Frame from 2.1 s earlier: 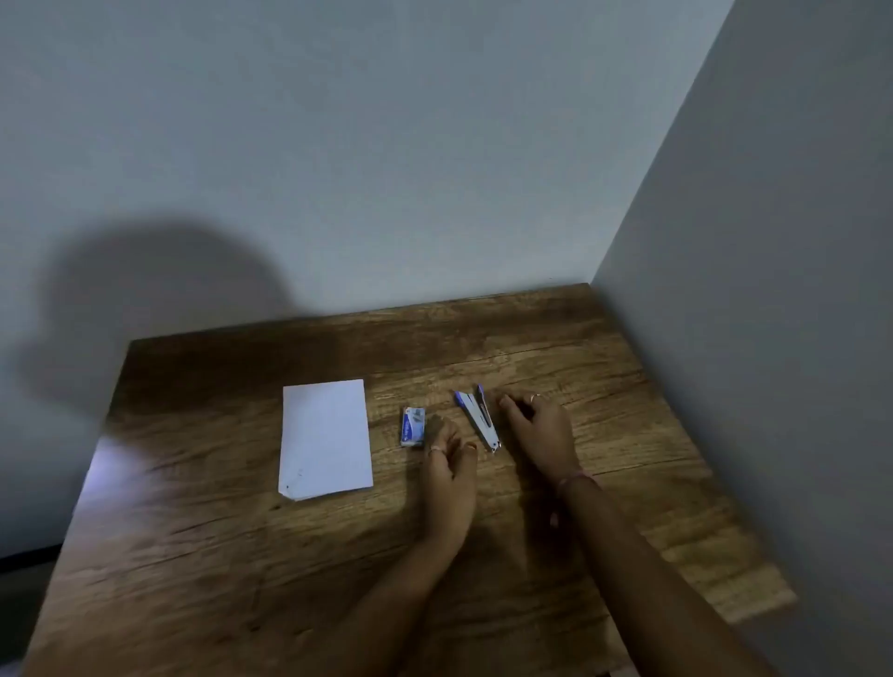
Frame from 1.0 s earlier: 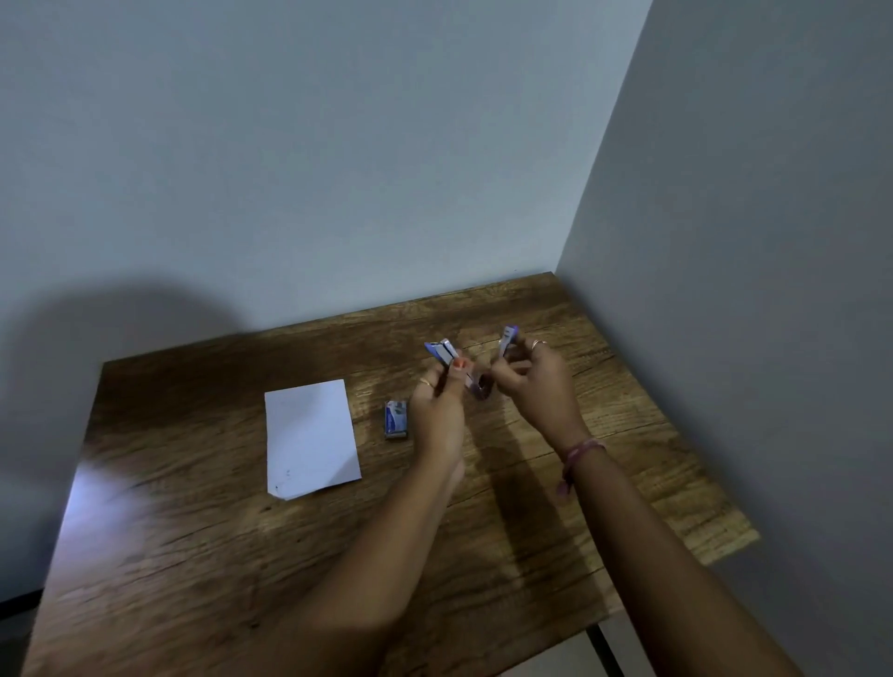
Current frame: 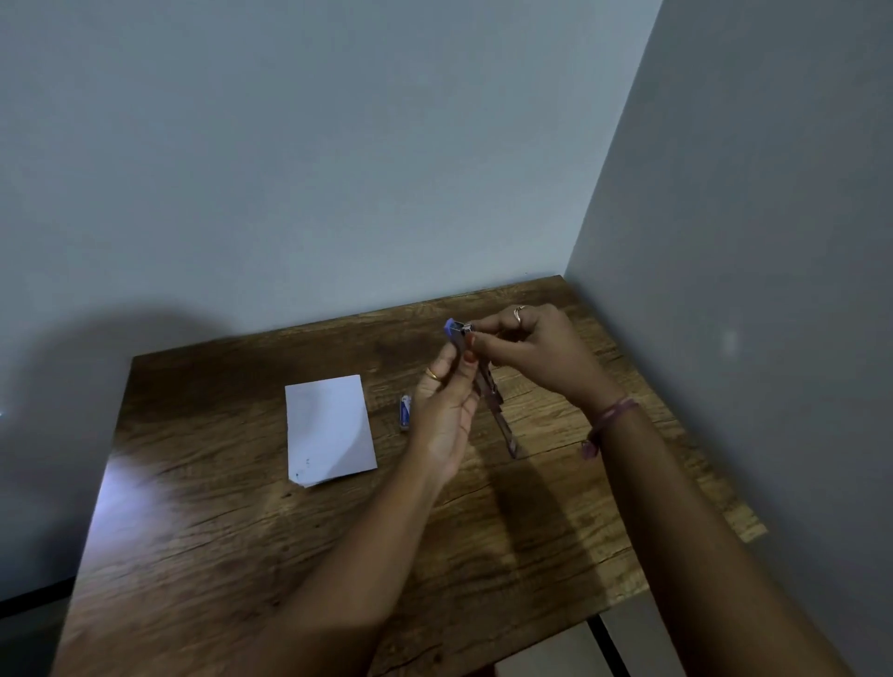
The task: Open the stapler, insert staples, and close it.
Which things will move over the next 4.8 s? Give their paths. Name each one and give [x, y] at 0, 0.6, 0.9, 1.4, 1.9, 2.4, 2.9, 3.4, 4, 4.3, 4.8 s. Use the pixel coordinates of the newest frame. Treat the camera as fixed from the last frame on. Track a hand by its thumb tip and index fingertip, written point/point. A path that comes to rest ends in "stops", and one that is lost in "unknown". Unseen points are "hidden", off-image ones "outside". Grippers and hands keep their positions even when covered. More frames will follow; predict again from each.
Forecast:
silver stapler with blue tips: [487, 385] [480, 378] [479, 365] [508, 388] [500, 405] [501, 410] [501, 424] [491, 434] [486, 427] stops
left hand: [475, 357]/[473, 333] [461, 340]/[466, 324] [434, 327]/[444, 314] [488, 372]/[523, 385] [502, 387]/[520, 393] [509, 391]/[522, 398] [505, 407]/[518, 415] [494, 415]/[506, 421] [490, 404]/[502, 408] [486, 398]/[501, 406] [494, 406]/[504, 410]
right hand: [472, 340]/[464, 329] [464, 342]/[478, 340] [501, 323]/[503, 316] [532, 324]/[519, 322] [527, 348]/[522, 331] [526, 352]/[515, 351] [516, 388]/[514, 384] [497, 408]/[503, 394] [492, 403]/[495, 393] [485, 423]/[483, 416] [533, 379]/[516, 361]

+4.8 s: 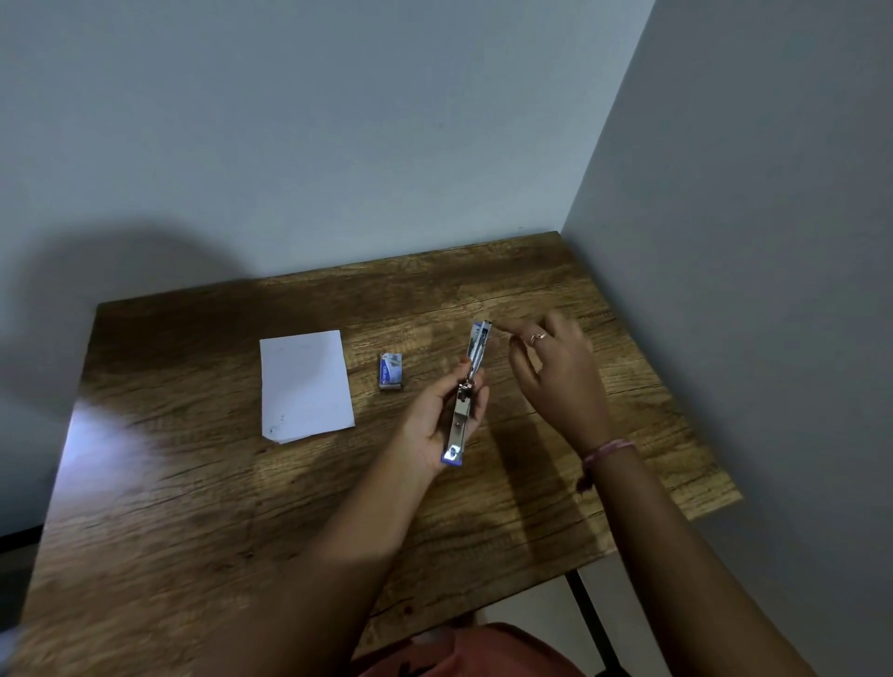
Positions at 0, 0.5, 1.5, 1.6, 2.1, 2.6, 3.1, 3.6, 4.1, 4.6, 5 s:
silver stapler with blue tips: [466, 388] [468, 391] [444, 395] [439, 395] [463, 387] [435, 366] [436, 366] [495, 353] stops
small blue staple box: [391, 370] [391, 370] [391, 370] [391, 370] [391, 370] [391, 370] [391, 370] [391, 369] [392, 369] [395, 378] [391, 392]
left hand: [475, 368]/[486, 372] [475, 369]/[485, 376] [451, 378]/[462, 382] [446, 376]/[455, 377] [458, 389]/[463, 368] [436, 368]/[433, 355] [431, 354]/[446, 347] [404, 362]/[396, 339] [404, 385]/[378, 354] [401, 390]/[380, 367] [400, 404]/[379, 368]
right hand: [517, 341]/[501, 321] [518, 336]/[499, 321] [510, 381]/[495, 350] [520, 389]/[505, 364] [525, 390]/[514, 373] [524, 389]/[513, 372] [438, 397]/[449, 376] [514, 367]/[520, 356] [510, 376]/[522, 358] [507, 361]/[507, 348] [404, 379]/[413, 386]

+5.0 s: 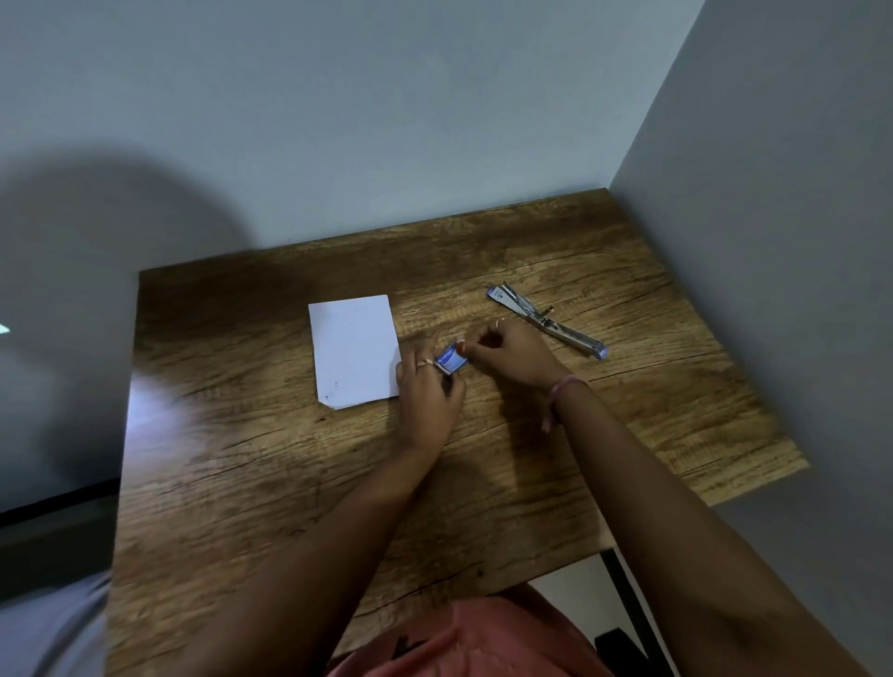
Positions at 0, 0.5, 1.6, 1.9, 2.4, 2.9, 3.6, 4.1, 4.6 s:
small blue staple box: [451, 360] [455, 352] [447, 356] [444, 363] [440, 363] [442, 363] [457, 340] [468, 335] [437, 356]
strip of silver staples: hidden hidden hidden hidden hidden hidden [490, 308] [523, 317] [556, 326]
left hand: [456, 372]/[434, 335] [449, 372]/[433, 334] [447, 380]/[432, 340] [447, 379]/[432, 337] [446, 380]/[434, 340] [449, 379]/[433, 340] [456, 374]/[432, 336] [478, 328]/[462, 310] [510, 296]/[514, 290]
right hand: [461, 347]/[470, 354] [463, 349]/[471, 345] [457, 357]/[456, 356] [450, 359]/[450, 353] [441, 350]/[455, 351] [441, 357]/[450, 362] [495, 306]/[492, 320] [527, 316]/[526, 314] [564, 335]/[560, 326]

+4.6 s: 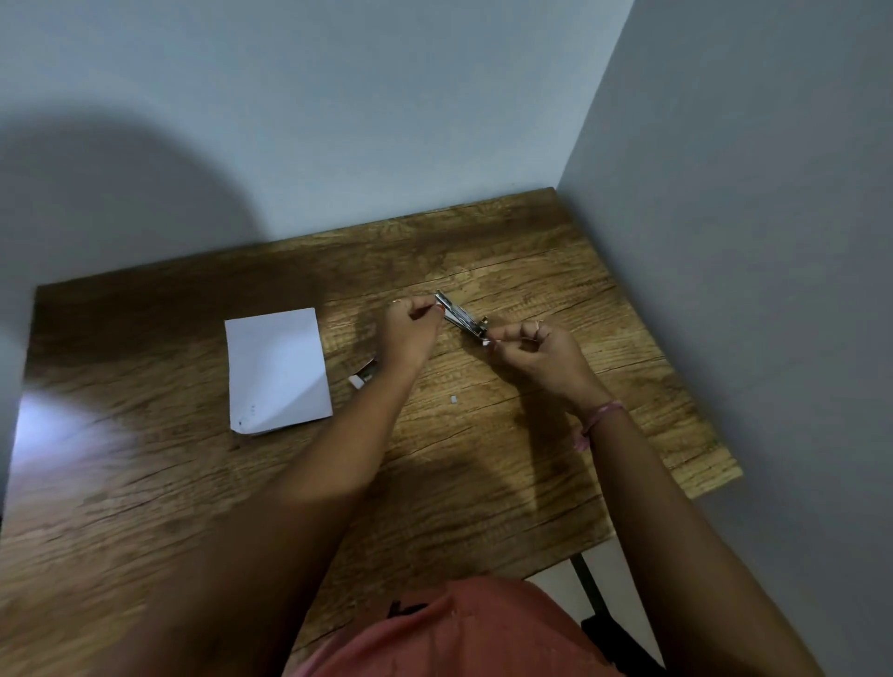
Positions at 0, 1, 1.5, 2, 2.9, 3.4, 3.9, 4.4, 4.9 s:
small blue staple box: [363, 374] [386, 362] [367, 377] [383, 370] [377, 373] [368, 346] stops
strip of silver staples: [486, 341] hidden hidden hidden [465, 376] [468, 375] [474, 370] [518, 352] [531, 323]
tiny leftover piece of staples: [453, 398] [451, 400] [373, 368] hidden hidden hidden hidden hidden hidden
left hand: [440, 308]/[444, 302] [381, 388]/[357, 345] [363, 387]/[352, 358] [360, 385]/[350, 357] [370, 388]/[360, 368] [378, 355]/[346, 350] [454, 348]/[423, 318] [448, 310]/[429, 297] [502, 333]/[461, 320]
right hand: [495, 349]/[490, 340] [459, 405]/[470, 404] [374, 370]/[380, 368] [408, 353]/[403, 345] [406, 380]/[398, 360] [476, 384]/[476, 355] [478, 374]/[476, 369] [530, 357]/[518, 345] [543, 322]/[533, 313]

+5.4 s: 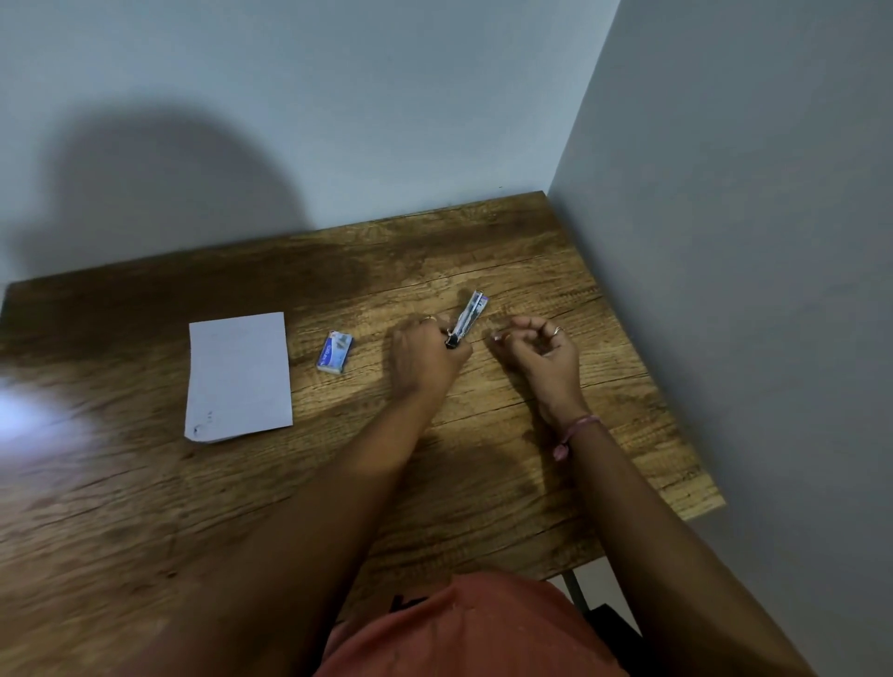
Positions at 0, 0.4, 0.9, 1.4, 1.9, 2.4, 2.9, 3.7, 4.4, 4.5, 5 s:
silver stapler with blue tips: [455, 336] [441, 349] [422, 367] [361, 391] [319, 422] [318, 443] [325, 427] [332, 434] [344, 426] [344, 431] [345, 434]
strip of silver staples: [498, 336] [505, 334] [493, 337] [416, 345] [376, 373] hidden hidden hidden hidden hidden hidden
left hand: [465, 338]/[452, 330] [457, 342]/[442, 327] [423, 347]/[443, 330] [379, 366]/[406, 351] [345, 395]/[369, 383] [342, 417]/[368, 408] [343, 404]/[369, 392] [349, 405]/[372, 397] [367, 387]/[377, 373] [372, 391]/[381, 385] [362, 381]/[387, 409]
right hand: [503, 338]/[510, 324] [500, 343]/[506, 324] [493, 352]/[501, 317] [418, 351]/[410, 304] [380, 379]/[368, 341] [385, 401]/[368, 372] [427, 358]/[393, 354] [459, 352]/[422, 348] [423, 387]/[434, 342] [414, 391]/[418, 350] [391, 408]/[395, 354]

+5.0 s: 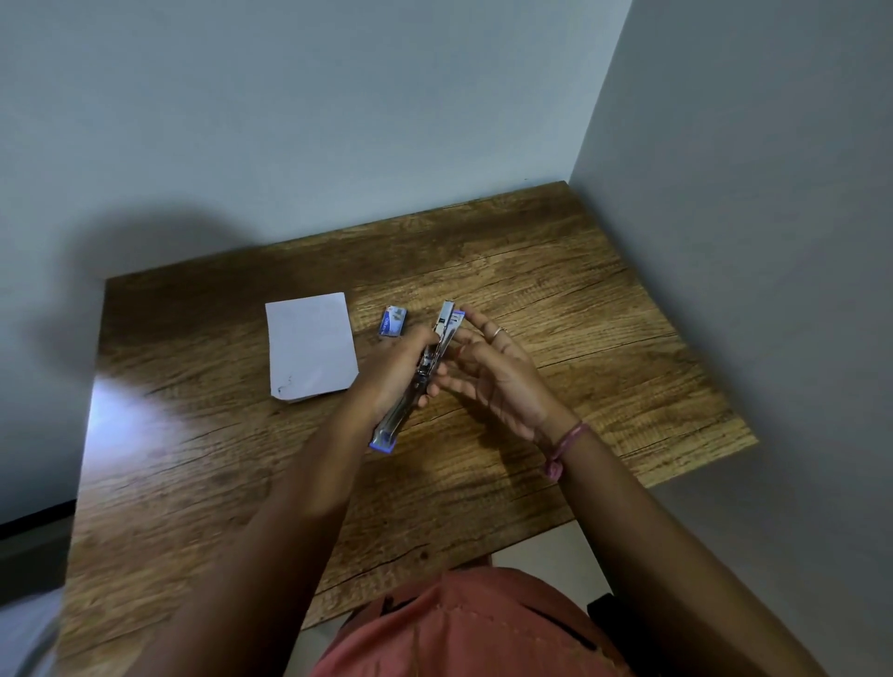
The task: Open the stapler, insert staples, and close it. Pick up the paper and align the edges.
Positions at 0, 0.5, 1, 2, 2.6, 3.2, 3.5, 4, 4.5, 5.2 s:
silver stapler with blue tips: [426, 368] [434, 358] [456, 349] [468, 326] [462, 329] [455, 314] [459, 308] [454, 313] [453, 316] [450, 321]
left hand: [433, 330]/[454, 354] [443, 331]/[459, 330] [453, 342]/[467, 341] [464, 348]/[482, 350] [459, 351]/[477, 352] [433, 369]/[440, 364] [364, 361]/[371, 354] [294, 360]/[290, 351] [309, 366]/[272, 372] [288, 374]/[276, 359]
right hand: [457, 355]/[454, 313] [435, 424]/[461, 311] [440, 395]/[455, 317] [469, 297]/[447, 294] [464, 302]/[440, 303] [448, 326]/[449, 319] [454, 318]/[470, 307] [443, 322]/[460, 315] [409, 321]/[423, 301] [334, 357]/[354, 354]

